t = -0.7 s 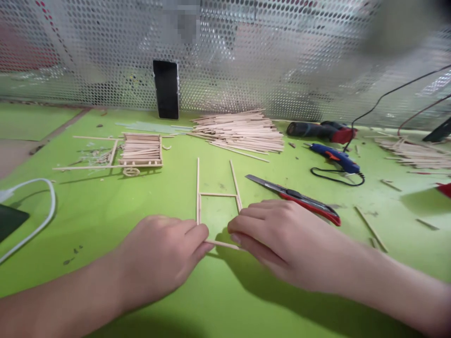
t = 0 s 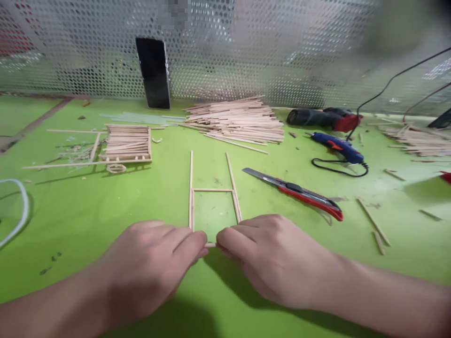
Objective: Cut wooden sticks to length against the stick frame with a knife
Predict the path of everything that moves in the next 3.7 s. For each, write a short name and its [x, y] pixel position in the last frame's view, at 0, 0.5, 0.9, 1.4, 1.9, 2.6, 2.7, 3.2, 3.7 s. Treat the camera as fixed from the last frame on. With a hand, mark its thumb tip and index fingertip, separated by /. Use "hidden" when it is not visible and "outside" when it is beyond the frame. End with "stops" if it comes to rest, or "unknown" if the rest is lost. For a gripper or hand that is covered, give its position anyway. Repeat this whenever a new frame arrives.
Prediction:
thin wooden stick: [211, 245] [212, 258] [214, 272] [216, 278] [215, 262] [211, 255] [212, 256] [216, 259] [232, 266]
left hand: [203, 250]/[201, 251] [206, 261]/[198, 258] [203, 278]/[199, 270] [204, 287]/[201, 273] [204, 265]/[201, 253] [189, 254]/[201, 247] [187, 256]/[202, 249] [184, 275]/[206, 246] [192, 234]/[197, 227]
right hand: [232, 242]/[234, 261] [236, 250]/[234, 270] [229, 263]/[232, 277] [225, 273]/[231, 285] [227, 252]/[230, 270] [225, 251]/[228, 272] [224, 255]/[228, 277] [225, 256]/[226, 273] [233, 268]/[232, 283]

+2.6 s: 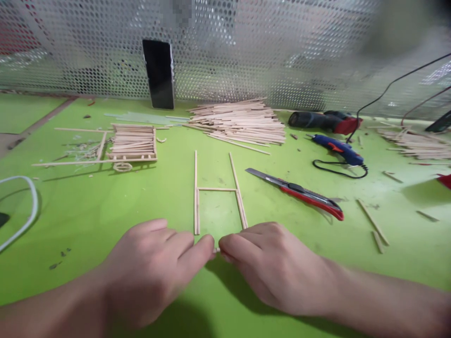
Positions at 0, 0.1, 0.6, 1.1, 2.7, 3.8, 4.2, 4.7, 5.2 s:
H-shaped wooden stick frame: [217, 190] [217, 190] [217, 190] [217, 190] [217, 190] [221, 208] [221, 210] [221, 214] [220, 214]
thin wooden stick: [217, 251] [218, 252] [224, 254] [240, 261] [227, 222] hidden hidden hidden hidden
left hand: [196, 250]/[207, 243] [194, 251]/[209, 245] [196, 268]/[215, 242] [199, 230]/[204, 223] [219, 302]/[226, 302] [196, 228]/[204, 226] [195, 226]/[202, 226] [196, 232]/[203, 232] [195, 232]/[203, 230]
right hand: [231, 247]/[234, 268] [230, 251]/[234, 272] [233, 252]/[233, 268] [241, 262]/[240, 277] [236, 224]/[232, 232] [218, 250]/[205, 240] [219, 262]/[203, 250] [219, 260]/[204, 243] [219, 256]/[204, 245]

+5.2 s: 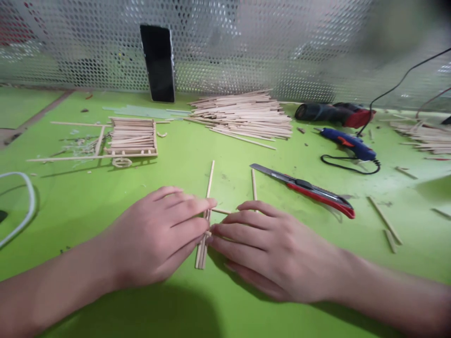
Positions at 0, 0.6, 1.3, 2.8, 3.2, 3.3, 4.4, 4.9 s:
H-shaped wooden stick frame: [225, 212] [229, 213] [231, 202] stops
thin wooden stick: hidden [231, 250] [237, 227] [213, 236] [213, 236] [213, 236] [211, 231] [216, 231]
thin wooden stick: [206, 243] [208, 253] [210, 233] [210, 234] [210, 234] [210, 234] [210, 232] [217, 252]
left hand: [198, 231]/[207, 229] [214, 269]/[234, 242] [219, 257]/[221, 195] [209, 253]/[213, 211] [213, 251]/[213, 211] [216, 250]/[214, 212] [220, 256]/[212, 208] [225, 281]/[225, 218]
right hand: [224, 257]/[208, 245] [234, 251]/[242, 255] [234, 226]/[246, 235] [227, 249]/[210, 230] [226, 248]/[209, 230] [226, 249]/[210, 229] [265, 194]/[257, 195] [264, 196]/[257, 196]

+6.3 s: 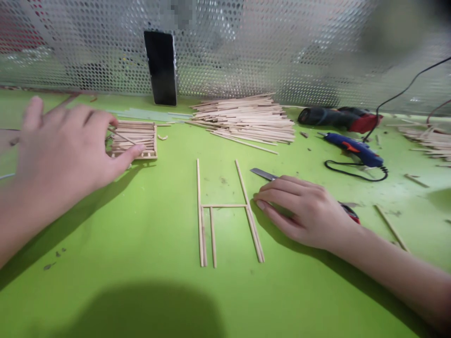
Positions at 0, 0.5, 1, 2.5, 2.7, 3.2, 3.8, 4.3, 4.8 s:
red and black utility knife: [266, 175] [266, 175] [266, 175] [298, 186] [293, 176] [236, 257] [226, 262] [223, 267] [220, 270]
thin wooden stick: [213, 237] [213, 237] [213, 237] [208, 253] [207, 252] [206, 252] [206, 249] [207, 259] [204, 256]
thin wooden stick: [123, 137] [133, 143] [128, 144] stops
left hand: [144, 150]/[114, 124] [133, 144]/[127, 132] [178, 204]/[189, 192] [185, 227]/[209, 237] [189, 231]/[206, 240] [192, 232]/[206, 239] [203, 247]/[209, 243] [206, 246]/[204, 242] [202, 242]/[204, 244]
right hand: [262, 203]/[254, 203] [263, 202]/[254, 203] [266, 203]/[257, 203] [282, 185]/[295, 185] [284, 180]/[295, 177] [258, 245]/[253, 254] [246, 260]/[243, 265] [250, 262]/[239, 262] [242, 273]/[239, 275]

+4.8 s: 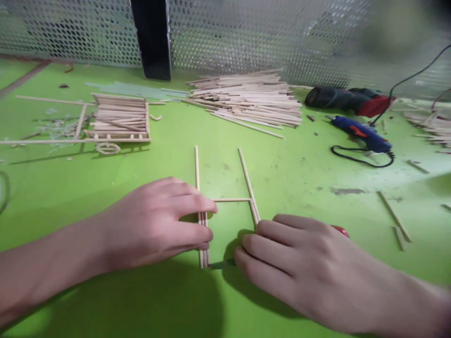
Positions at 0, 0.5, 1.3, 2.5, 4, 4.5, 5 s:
red and black utility knife: [227, 264] [230, 263] [229, 263] [227, 262] [228, 269] [348, 249] [356, 250]
thin wooden stick: [207, 246] [209, 241] [209, 242] [209, 245] [207, 267] [208, 234] [212, 214]
left hand: [206, 233]/[207, 235] [205, 232]/[208, 233] [206, 226]/[211, 232] [202, 232]/[209, 233] [207, 244]/[208, 255] [200, 234]/[215, 204] [195, 257]/[227, 254]
right hand: [252, 267]/[245, 265] [254, 269]/[244, 269] [252, 264]/[244, 271] [248, 270]/[243, 271] [241, 265]/[242, 268] [244, 262]/[244, 267] [249, 264]/[246, 267]

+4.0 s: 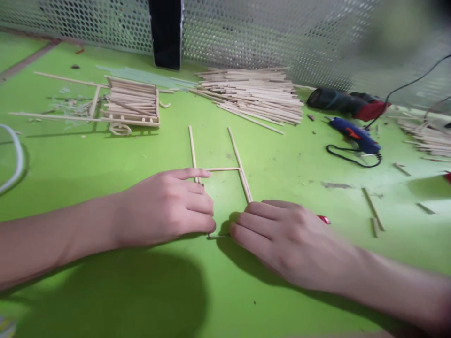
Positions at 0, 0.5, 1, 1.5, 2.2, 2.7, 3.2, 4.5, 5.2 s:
red and black utility knife: [225, 237] [324, 220] [329, 221] [325, 220] [324, 223] [305, 222] [299, 224] [263, 228] [230, 234]
thin wooden stick: [208, 235] [209, 209] [213, 192] [211, 209] [207, 196] [205, 200] [200, 196] [208, 200] [214, 194]
left hand: [209, 216]/[208, 228] [202, 210]/[217, 185] [198, 227]/[225, 226] [198, 229]/[215, 227] [196, 229]/[218, 227] [192, 223]/[222, 219] [188, 221]/[214, 220] [206, 244]/[215, 225] [214, 233]/[198, 238]
right hand: [237, 235]/[237, 240] [239, 234]/[238, 240] [243, 235]/[240, 240] [239, 234]/[239, 243] [227, 241]/[226, 237] [228, 234]/[227, 240] [214, 233]/[217, 236] [242, 242]/[241, 242] [246, 243]/[241, 242]

